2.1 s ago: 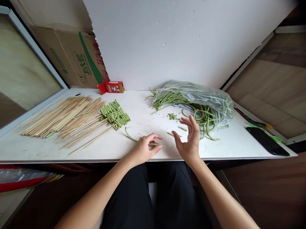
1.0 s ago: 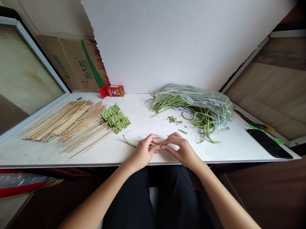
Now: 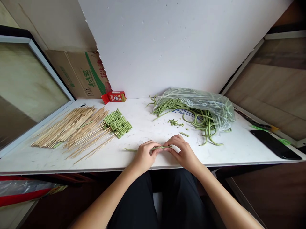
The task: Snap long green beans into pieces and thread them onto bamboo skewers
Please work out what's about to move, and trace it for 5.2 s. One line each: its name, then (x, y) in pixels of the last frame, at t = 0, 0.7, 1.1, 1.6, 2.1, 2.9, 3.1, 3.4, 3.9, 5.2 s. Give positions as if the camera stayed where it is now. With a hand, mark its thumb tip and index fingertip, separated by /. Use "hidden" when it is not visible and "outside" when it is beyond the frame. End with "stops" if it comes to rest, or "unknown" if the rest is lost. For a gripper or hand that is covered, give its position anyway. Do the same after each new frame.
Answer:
left hand: (162, 148)/(163, 148) (161, 147)/(162, 146) (162, 144)/(161, 149) (164, 148)/(162, 153) (163, 147)/(161, 153) (165, 149)/(162, 153) (165, 149)/(162, 153) (165, 150)/(162, 154) stops
right hand: (165, 148)/(162, 146) (165, 148)/(166, 139) (160, 156)/(165, 146) (161, 155)/(166, 145) (184, 142)/(183, 125) (184, 138)/(185, 123) (182, 141)/(184, 124) (184, 133)/(183, 123) (175, 139)/(181, 127) (187, 135)/(182, 135)

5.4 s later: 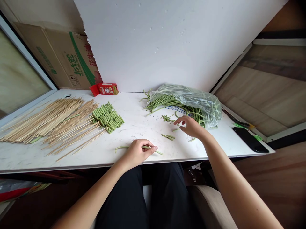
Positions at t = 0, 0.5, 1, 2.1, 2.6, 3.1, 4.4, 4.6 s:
long green bean: (144, 148) (144, 148) (144, 148) (144, 147) (145, 144) (145, 147) (148, 140) (148, 140)
left hand: (158, 148)/(155, 151) (157, 148)/(155, 151) (158, 148)/(155, 151) (157, 148)/(155, 151) (153, 142)/(156, 140) (155, 144)/(156, 146) (150, 140)/(154, 141) (150, 140)/(154, 141)
right hand: (181, 127)/(174, 125) (178, 130)/(178, 130) (180, 131)/(176, 129) (174, 129)/(175, 130) (157, 147)/(156, 139) (156, 145)/(156, 145) (169, 131)/(167, 130) (170, 131)/(168, 129)

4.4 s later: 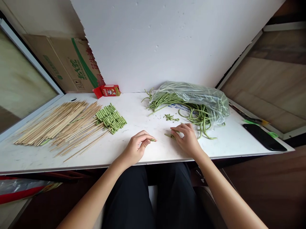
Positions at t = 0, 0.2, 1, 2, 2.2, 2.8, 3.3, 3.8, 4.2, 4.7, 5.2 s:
long green bean: (150, 140) (150, 140) (148, 138) (151, 139) (151, 140) (152, 142) (153, 140) (154, 141) (154, 145) (155, 147) (151, 148)
left hand: (152, 139)/(157, 141) (152, 140)/(156, 141) (151, 140)/(151, 135) (153, 138)/(152, 140) (155, 138)/(150, 147) (155, 138)/(144, 148) (154, 137)/(147, 147) (156, 140)/(157, 142) (155, 143)/(157, 147) (156, 145)/(157, 151) (155, 146)/(154, 152)
right hand: (172, 131)/(170, 129) (173, 130)/(171, 128) (160, 140)/(158, 138) (160, 140)/(160, 135) (157, 147)/(158, 137) (163, 143)/(170, 123) (159, 142)/(158, 138) (158, 142)/(157, 141) (158, 143)/(158, 146) (160, 144)/(156, 148) (163, 148)/(162, 151)

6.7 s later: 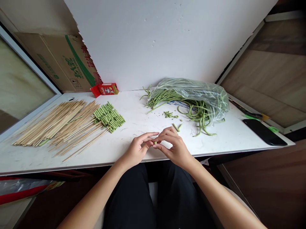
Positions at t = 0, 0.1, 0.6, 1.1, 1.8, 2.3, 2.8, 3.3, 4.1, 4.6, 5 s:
long green bean: (152, 142) (152, 141) (151, 142) (153, 141) (155, 145) (156, 149) (146, 136) (149, 138) (152, 142) (155, 145) (155, 149)
left hand: (155, 141)/(158, 133) (154, 141)/(158, 135) (155, 143)/(154, 143) (149, 140)/(154, 141) (149, 141)/(153, 148) (152, 144)/(155, 152) (149, 137)/(150, 137) (148, 133)/(146, 133) (156, 143)/(154, 135) (155, 143)/(154, 148) (153, 145)/(154, 152)
right hand: (154, 146)/(153, 142) (155, 145)/(154, 141) (156, 143)/(157, 141) (157, 141)/(158, 135) (157, 144)/(156, 146) (157, 148)/(159, 151) (173, 127)/(174, 125) (154, 146)/(155, 132) (156, 143)/(155, 143) (159, 142)/(156, 145) (156, 147)/(157, 151)

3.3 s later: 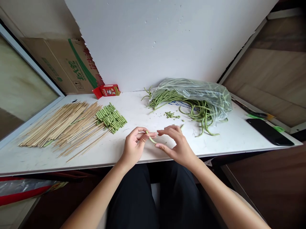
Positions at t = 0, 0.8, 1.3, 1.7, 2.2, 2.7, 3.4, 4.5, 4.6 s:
long green bean: (151, 139) (154, 143) (157, 146) (157, 150) (157, 145) (154, 136) (150, 138) stops
left hand: (150, 134)/(148, 134) (158, 144)/(156, 136) (157, 143)/(156, 148) (155, 145)/(156, 152) (157, 143)/(157, 146) (155, 136)/(153, 131) (153, 133)/(151, 131) (150, 132)/(146, 133) (151, 133)/(147, 133)
right hand: (156, 146)/(157, 133) (158, 144)/(157, 143) (161, 143)/(158, 146) (158, 148)/(159, 151) (166, 138)/(166, 138) (177, 126)/(175, 124) (169, 133)/(164, 134) (171, 141)/(173, 121) (184, 131)/(174, 119)

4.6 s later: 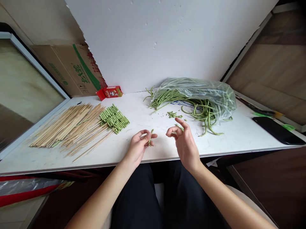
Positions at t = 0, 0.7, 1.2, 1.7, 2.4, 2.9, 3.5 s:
long green bean: (150, 137) (152, 137) (152, 137) (159, 145) (153, 143) (153, 139) (151, 135)
left hand: (153, 133)/(149, 133) (155, 135)/(151, 131) (154, 134)/(148, 129) (163, 147)/(160, 144) (159, 143)/(158, 147) (157, 138)/(158, 135) (155, 134)/(152, 134)
right hand: (186, 130)/(175, 118) (174, 129)/(165, 131) (160, 143)/(159, 140) (163, 142)/(162, 144) (166, 139)/(166, 140) (184, 109)/(183, 109) (154, 138)/(153, 138)

